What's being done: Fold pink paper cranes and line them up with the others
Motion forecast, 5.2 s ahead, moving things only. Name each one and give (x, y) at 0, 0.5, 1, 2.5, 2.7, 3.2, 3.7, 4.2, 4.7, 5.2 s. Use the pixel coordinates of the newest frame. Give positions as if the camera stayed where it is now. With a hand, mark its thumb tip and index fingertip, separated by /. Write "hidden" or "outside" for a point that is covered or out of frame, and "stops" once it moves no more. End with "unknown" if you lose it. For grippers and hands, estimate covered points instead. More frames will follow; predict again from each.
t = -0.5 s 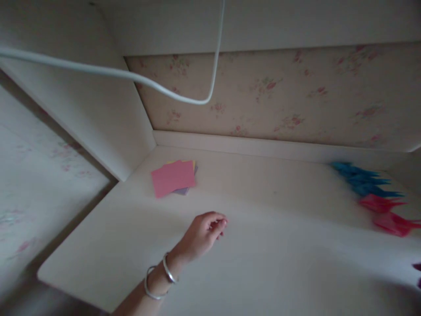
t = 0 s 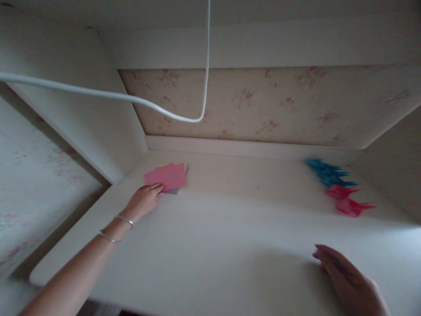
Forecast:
pink paper sheet: (165, 177) (166, 178) (153, 163) (237, 219) (241, 220) (240, 218) (240, 221) (238, 212) (240, 213) (228, 242)
left hand: (163, 192)/(168, 189) (163, 193)/(163, 195) (142, 174)/(140, 176) (212, 217)/(218, 204) (216, 215)/(220, 205) (221, 224)/(223, 209) (226, 231)/(227, 216) (227, 231)/(225, 212) (225, 227)/(220, 203) (220, 219)/(221, 207)
right hand: (321, 258)/(316, 249) (317, 255)/(312, 248) (316, 254)/(311, 247) (262, 218)/(255, 213) (270, 227)/(259, 215) (259, 224)/(254, 216) (258, 235)/(254, 224) (257, 231)/(252, 229) (254, 225)/(254, 234) (242, 244)/(251, 257)

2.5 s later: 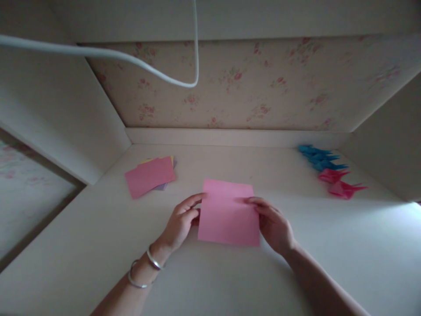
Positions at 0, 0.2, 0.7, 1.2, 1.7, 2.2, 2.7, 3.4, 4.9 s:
pink paper sheet: (229, 212) (233, 213) (231, 211) (231, 214) (229, 204) (231, 205) (218, 240) (225, 230) (229, 236)
left hand: (201, 212)/(207, 197) (205, 210)/(210, 198) (211, 219)/(213, 202) (217, 227)/(217, 209) (218, 226)/(216, 206) (215, 222)/(209, 196) (209, 213)/(211, 200) (219, 222)/(223, 216) (225, 233)/(228, 211)
right hand: (256, 208)/(248, 203) (264, 217)/(252, 205) (252, 215)/(247, 207) (252, 227)/(247, 215) (250, 223)/(246, 221) (247, 217)/(247, 226) (235, 240)/(245, 252) (238, 217)/(234, 214) (238, 211)/(237, 209)

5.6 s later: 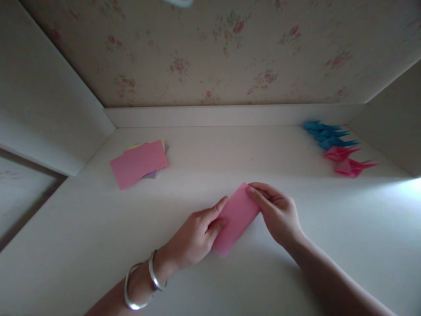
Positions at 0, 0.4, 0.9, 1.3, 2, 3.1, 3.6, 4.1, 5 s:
pink paper sheet: (236, 219) (236, 214) (232, 209) (234, 208) (237, 209) (235, 209) (234, 207) (233, 206) (233, 204)
left hand: (225, 220)/(230, 196) (220, 215)/(228, 195) (217, 210)/(223, 190) (216, 211)/(221, 189) (217, 219)/(227, 194) (219, 213)/(224, 191) (218, 212)/(222, 190) (215, 211)/(220, 189) (214, 210)/(217, 188)
right hand: (247, 190)/(245, 188) (251, 188)/(248, 184) (255, 185)/(244, 196) (253, 189)/(241, 199) (246, 194)/(245, 203) (257, 184)/(246, 201) (246, 191)/(238, 213) (241, 198)/(249, 234) (224, 218)/(243, 250)

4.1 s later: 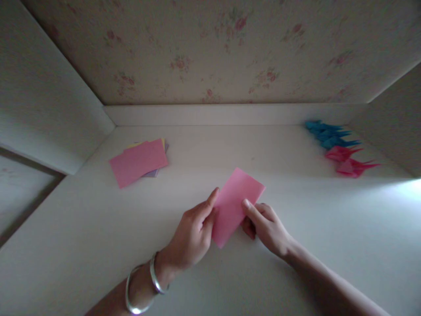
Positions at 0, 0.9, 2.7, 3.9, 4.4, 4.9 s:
pink paper sheet: (234, 206) (234, 204) (235, 207) (231, 196) (225, 193) (232, 198)
left hand: (216, 211)/(221, 188) (215, 210)/(218, 187) (221, 212)/(220, 190) (216, 204)/(220, 194) (213, 200)/(216, 200) (218, 204)/(218, 207)
right hand: (242, 198)/(250, 234) (226, 218)/(244, 251) unknown

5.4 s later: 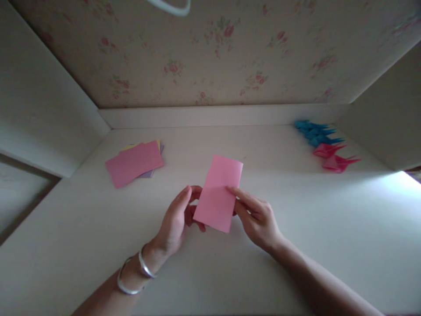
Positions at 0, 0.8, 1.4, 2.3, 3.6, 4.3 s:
pink paper sheet: (219, 194) (219, 192) (216, 203) (222, 211) (225, 206) (223, 201)
left hand: (193, 188)/(205, 194) (211, 207)/(218, 210) (206, 200)/(208, 192) (210, 205)/(216, 195) (218, 211)/(219, 217) (214, 209)/(216, 216)
right hand: (236, 202)/(226, 189) (230, 202)/(224, 216) (227, 204)/(222, 204) (229, 195)/(223, 206) (236, 190)/(232, 201) (218, 211)/(219, 209)

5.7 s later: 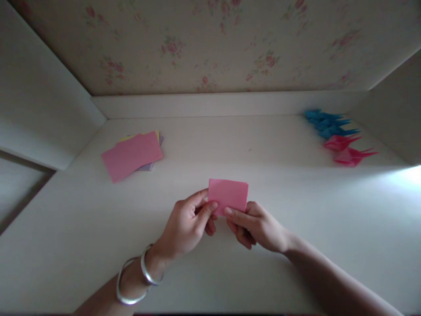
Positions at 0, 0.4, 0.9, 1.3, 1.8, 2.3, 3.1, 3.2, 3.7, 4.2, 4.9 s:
pink paper sheet: (228, 197) (224, 195) (223, 190) (221, 198) (218, 207) (220, 198) (208, 192) (206, 188) (206, 189) (211, 192) (209, 194)
left hand: (218, 203)/(220, 205) (215, 200)/(216, 203) (213, 195)/(214, 194) (215, 206)/(215, 182) (212, 208)/(218, 188) (207, 200)/(205, 176) (211, 192)/(214, 201) (209, 189)/(212, 194) (210, 190)/(212, 198) (215, 197)/(215, 207) (225, 212)/(227, 209)
right hand: (223, 207)/(236, 233) (224, 204)/(242, 236) (226, 204)/(244, 232) (233, 207)/(240, 219) (216, 227)/(228, 225) (244, 197)/(248, 173) (237, 197)/(228, 192) (235, 195)/(229, 191) (241, 207)/(226, 199) (230, 220)/(227, 216) (237, 195)/(235, 203)

